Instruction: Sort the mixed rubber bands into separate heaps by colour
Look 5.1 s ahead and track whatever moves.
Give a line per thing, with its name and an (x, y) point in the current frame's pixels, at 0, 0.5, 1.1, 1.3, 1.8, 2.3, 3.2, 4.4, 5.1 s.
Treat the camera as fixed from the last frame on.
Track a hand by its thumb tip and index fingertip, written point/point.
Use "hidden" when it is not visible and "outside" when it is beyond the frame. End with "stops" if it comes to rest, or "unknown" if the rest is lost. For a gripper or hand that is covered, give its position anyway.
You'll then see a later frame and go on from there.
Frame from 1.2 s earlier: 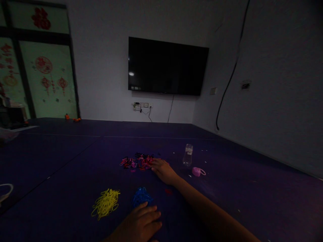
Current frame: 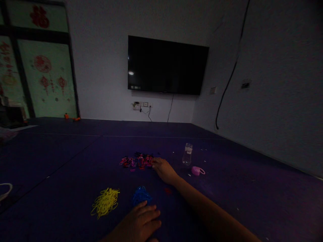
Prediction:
right hand: (153, 167)/(149, 166) (155, 164)/(149, 163) (153, 166)/(148, 163) (153, 166)/(148, 164) (153, 167)/(148, 169) (154, 165)/(150, 168) (153, 168)/(149, 170) (158, 176)/(167, 185) (156, 168)/(157, 178)

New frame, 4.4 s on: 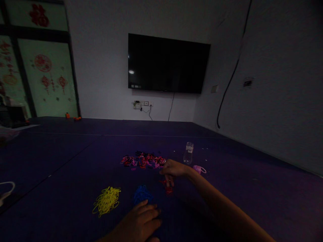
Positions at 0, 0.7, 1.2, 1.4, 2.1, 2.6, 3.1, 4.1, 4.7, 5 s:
small bunch of red rubber bands: (165, 183) (164, 185) (165, 190) (165, 190) (169, 191) stops
left hand: outside/(163, 224) outside/(163, 225) outside/(163, 224) outside/(162, 224) outside/(163, 224) outside/(163, 224) (158, 230)/(162, 223) outside/(162, 224) stops
right hand: (158, 175)/(168, 184) (157, 167)/(158, 177) (161, 192)/(170, 201) (161, 191)/(168, 200) (158, 182)/(163, 192) (156, 175)/(160, 184) (148, 173)/(141, 171) (149, 171)/(143, 171) (150, 166)/(145, 167) (156, 159)/(150, 160)

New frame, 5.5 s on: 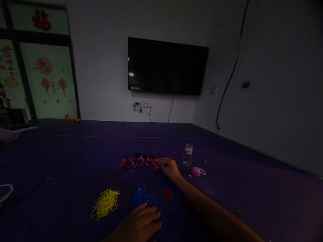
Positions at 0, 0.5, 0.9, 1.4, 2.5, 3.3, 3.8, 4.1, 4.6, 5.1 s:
left hand: outside/(162, 226) outside/(161, 226) outside/(161, 226) outside/(161, 226) outside/(162, 226) outside/(162, 227) outside/(162, 226) (157, 233)/(161, 226) (157, 235)/(161, 228) (157, 236)/(162, 227)
right hand: (159, 164)/(155, 164) (159, 163)/(157, 163) (160, 162)/(157, 161) (161, 161)/(157, 158) (158, 163)/(159, 165) (160, 163)/(158, 165) (166, 162)/(162, 163) (167, 164)/(162, 164) (160, 171)/(160, 171) (163, 167)/(159, 168)

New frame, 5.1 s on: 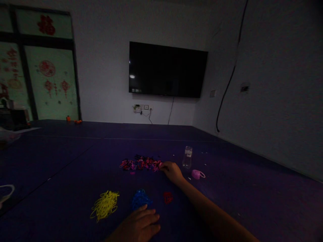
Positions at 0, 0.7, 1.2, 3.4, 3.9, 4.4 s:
red rubber band: (160, 169) (164, 167) (169, 190) hidden hidden hidden
left hand: (156, 239)/(161, 230) outside/(163, 230) outside/(163, 230) (124, 155)/(123, 155) (122, 162)/(119, 162) (126, 163)/(123, 164)
right hand: (163, 169)/(159, 170) (163, 164)/(162, 165) (172, 188)/(168, 191) (168, 195)/(164, 198) stops

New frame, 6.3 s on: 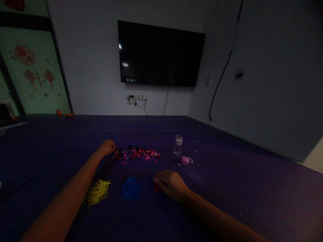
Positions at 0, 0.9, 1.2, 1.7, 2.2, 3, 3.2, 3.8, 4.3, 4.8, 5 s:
red rubber band: hidden hidden (118, 151) (135, 153) (163, 171) hidden hidden hidden hidden hidden hidden
left hand: (118, 149)/(116, 149) (122, 153)/(120, 153) (120, 149)/(119, 149) (137, 153)/(137, 154) (158, 184)/(163, 183) (116, 158)/(114, 158) (118, 158)/(116, 158) (116, 157)/(114, 158) (119, 156)/(117, 156) (115, 158)/(114, 156) (116, 156)/(115, 154)
right hand: (155, 180)/(154, 186) (155, 181)/(155, 187) (155, 181)/(153, 185) (158, 173)/(157, 180) (163, 167)/(163, 177) (155, 188)/(153, 193) (154, 187)/(152, 191) stops

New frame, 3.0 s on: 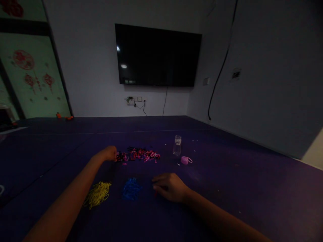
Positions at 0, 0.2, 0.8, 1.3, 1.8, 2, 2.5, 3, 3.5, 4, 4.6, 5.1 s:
left hand: (116, 160)/(115, 160) (119, 160)/(116, 160) (117, 159)/(114, 160) (120, 158)/(118, 158) (116, 160)/(115, 158) (116, 157)/(116, 156) (119, 158)/(118, 158) (117, 157)/(116, 156) (120, 158)/(118, 158) (119, 157)/(117, 156) (120, 159)/(119, 159) (116, 156)/(115, 154)

